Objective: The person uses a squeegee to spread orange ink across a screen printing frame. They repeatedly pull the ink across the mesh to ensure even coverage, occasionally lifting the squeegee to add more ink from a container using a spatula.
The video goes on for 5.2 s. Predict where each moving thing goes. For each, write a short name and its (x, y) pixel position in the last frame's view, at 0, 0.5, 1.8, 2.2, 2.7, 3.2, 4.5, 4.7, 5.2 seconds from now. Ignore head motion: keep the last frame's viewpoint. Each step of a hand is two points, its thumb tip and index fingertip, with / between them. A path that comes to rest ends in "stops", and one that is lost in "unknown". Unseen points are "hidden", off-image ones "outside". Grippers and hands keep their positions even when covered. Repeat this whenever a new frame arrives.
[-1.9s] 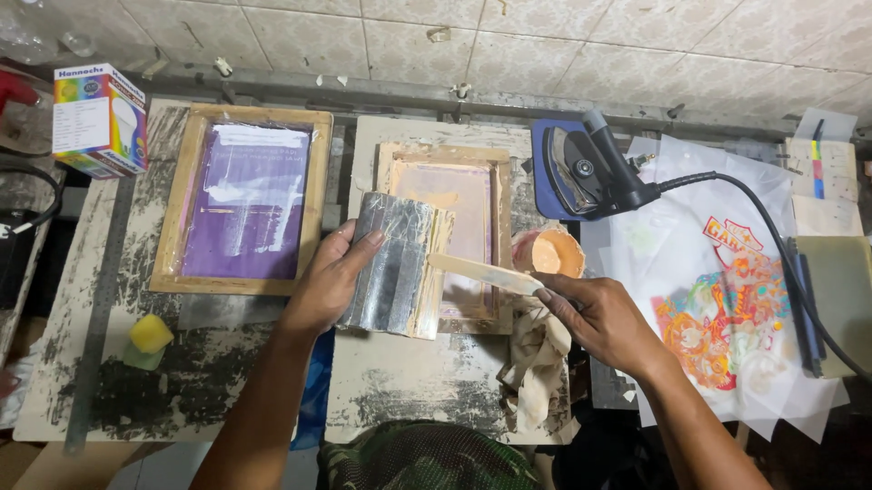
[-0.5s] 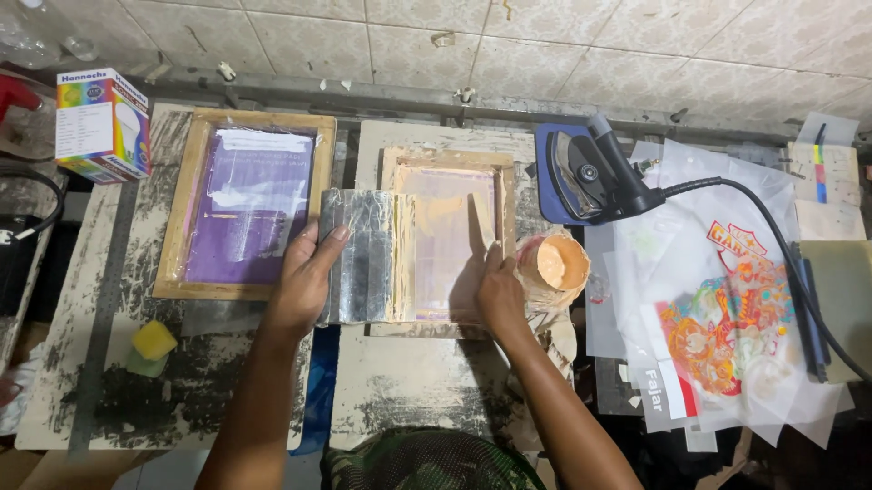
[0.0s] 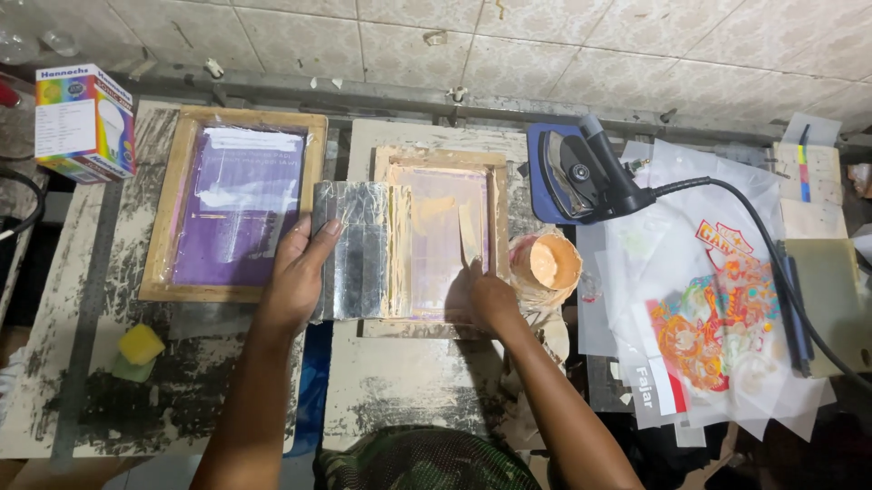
metal-handled squeegee: (361, 250) (368, 266) (417, 292) (470, 231) (472, 182) (421, 204) (432, 237) (434, 217) (443, 202)
cream-colored spatula: (471, 248) (521, 259) (559, 287) stops
left hand: (326, 233)/(323, 219) (393, 288)/(363, 262) (413, 299)/(398, 304) (419, 283)/(398, 282) (397, 292)/(380, 269) (397, 288)/(379, 264) (397, 286)/(380, 264) (408, 288)/(382, 271) (393, 280)/(382, 270)
right hand: (475, 294)/(478, 278) (562, 307)/(546, 293) (442, 349)/(427, 305) (465, 267)/(485, 258) (477, 203)/(478, 209) (440, 234)/(439, 233) (445, 252)/(446, 247) (448, 227)/(448, 225) (462, 210)/(460, 210)

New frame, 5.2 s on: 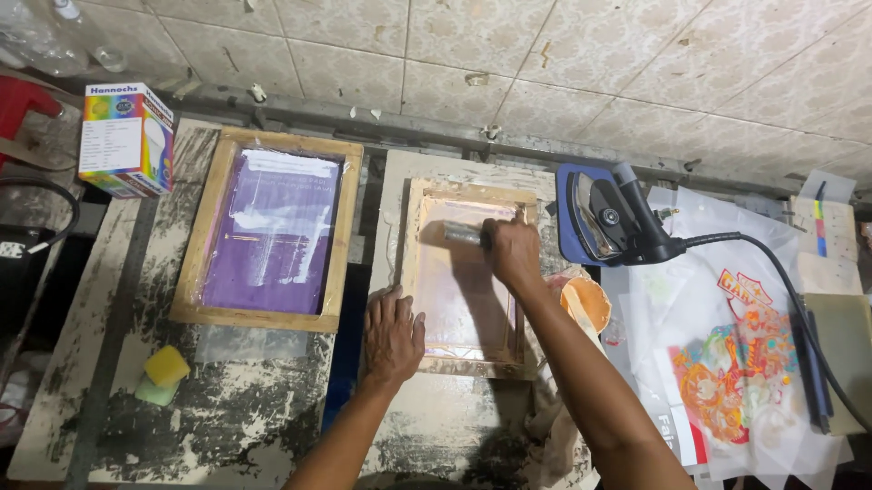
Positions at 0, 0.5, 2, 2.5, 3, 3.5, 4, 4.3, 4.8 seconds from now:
metal-handled squeegee: (471, 235) (461, 269) (462, 249) (467, 224) (464, 270) (466, 272) (462, 252) stops
right hand: (489, 245)/(487, 245) (481, 283)/(481, 281) (474, 260)/(476, 262) (489, 229)/(487, 231) (485, 275)/(484, 276) (488, 279)/(486, 278) (481, 258)/(479, 261) stops

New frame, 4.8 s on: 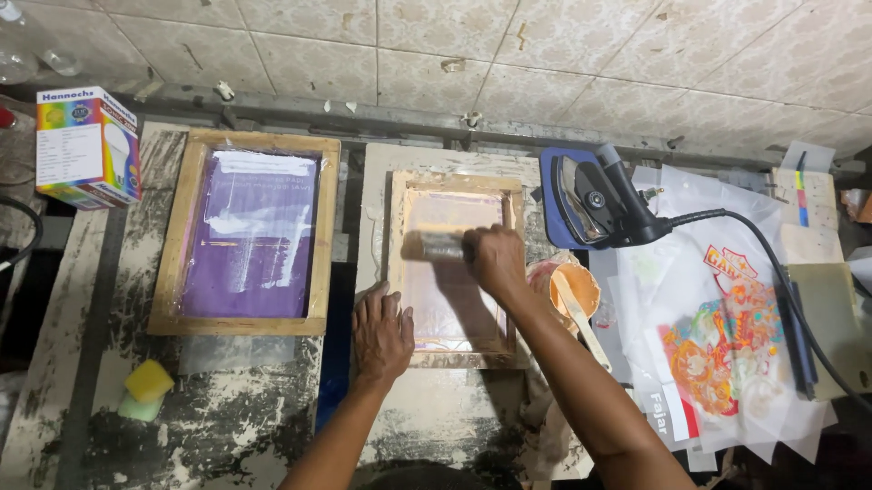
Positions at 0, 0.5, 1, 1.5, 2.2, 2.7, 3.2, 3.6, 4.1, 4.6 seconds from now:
metal-handled squeegee: (451, 246) (445, 268) (445, 271) (445, 223) (446, 264) (449, 208) (448, 275) (444, 271) (447, 216) (447, 266)
right hand: (470, 253)/(471, 254) (466, 286)/(467, 282) (461, 280)/(461, 283) (464, 234)/(466, 230) (458, 275)/(457, 277) (473, 211)/(469, 214) (474, 279)/(474, 279) (455, 278)/(462, 281) (469, 229)/(468, 223) (471, 275)/(469, 274)

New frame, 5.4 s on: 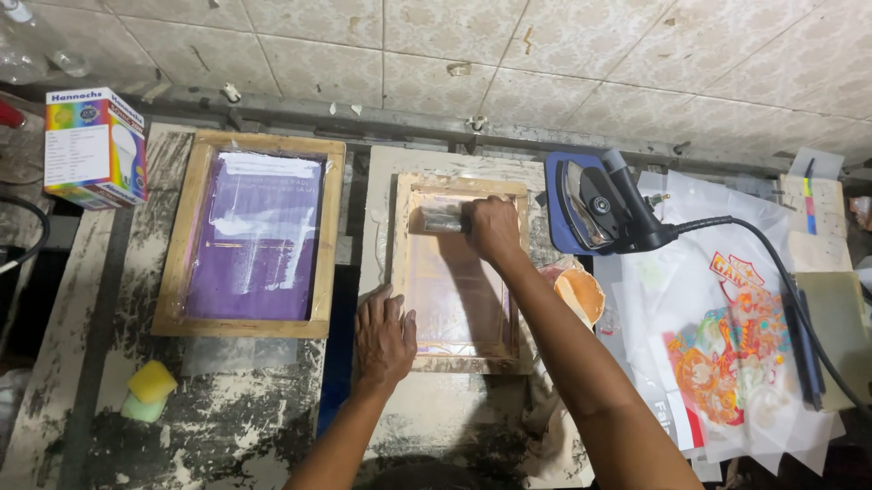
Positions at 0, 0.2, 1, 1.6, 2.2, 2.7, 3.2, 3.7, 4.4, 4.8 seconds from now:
metal-handled squeegee: (450, 218) (449, 257) (452, 262) (450, 278) (452, 275) (452, 230) (451, 248) (451, 226) (455, 246) (459, 265)
right hand: (474, 230)/(472, 228) (470, 270)/(472, 264) (476, 270)/(473, 269) (472, 291)/(476, 287) (464, 285)/(466, 287) (470, 242)/(475, 243) (468, 256)/(468, 257) (474, 235)/(473, 236) (474, 253)/(477, 260) (480, 270)/(480, 271)

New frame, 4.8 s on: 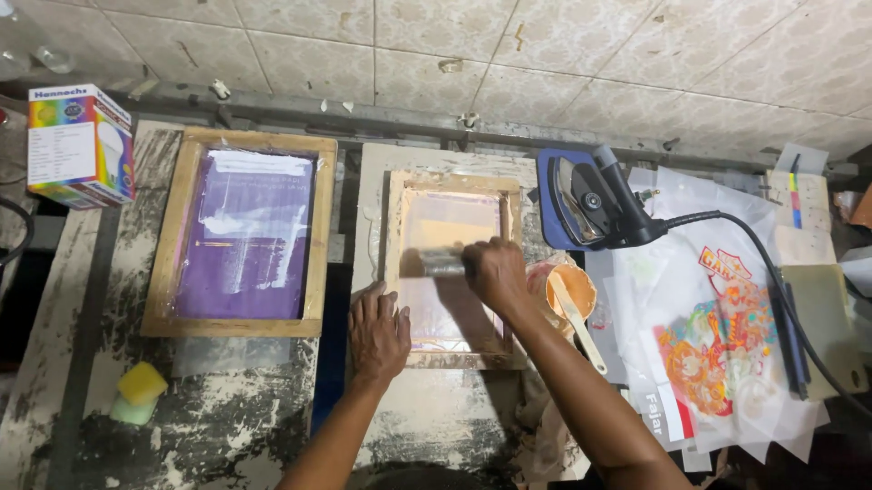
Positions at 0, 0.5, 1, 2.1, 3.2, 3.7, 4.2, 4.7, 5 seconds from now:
metal-handled squeegee: (451, 263) (445, 264) (443, 255) (447, 236) (449, 260) (448, 245) (442, 284) (445, 268) (447, 212)
right hand: (472, 268)/(472, 269) (469, 276)/(467, 275) (455, 272)/(457, 271) (459, 242)/(464, 246) (473, 272)/(473, 268) (471, 253)/(470, 255) (466, 300)/(467, 296) (456, 276)/(457, 279) (467, 222)/(468, 221)

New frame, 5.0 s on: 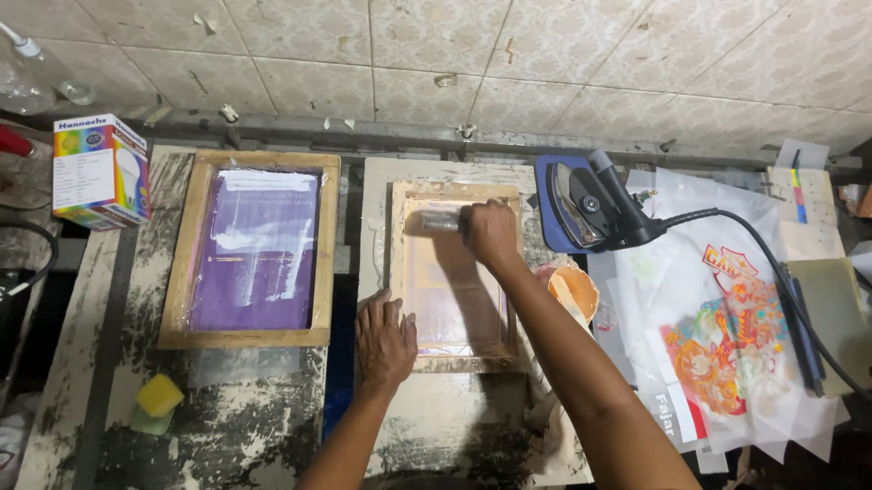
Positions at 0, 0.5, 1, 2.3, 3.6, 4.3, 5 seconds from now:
metal-handled squeegee: (448, 220) (456, 290) (452, 266) (451, 244) (451, 221) (456, 258) (450, 227)
right hand: (469, 230)/(469, 229) (479, 297)/(480, 294) (474, 270)/(475, 273) (471, 255)/(472, 256) (474, 228)/(476, 229) (479, 269)/(479, 269) (469, 236)/(472, 232)

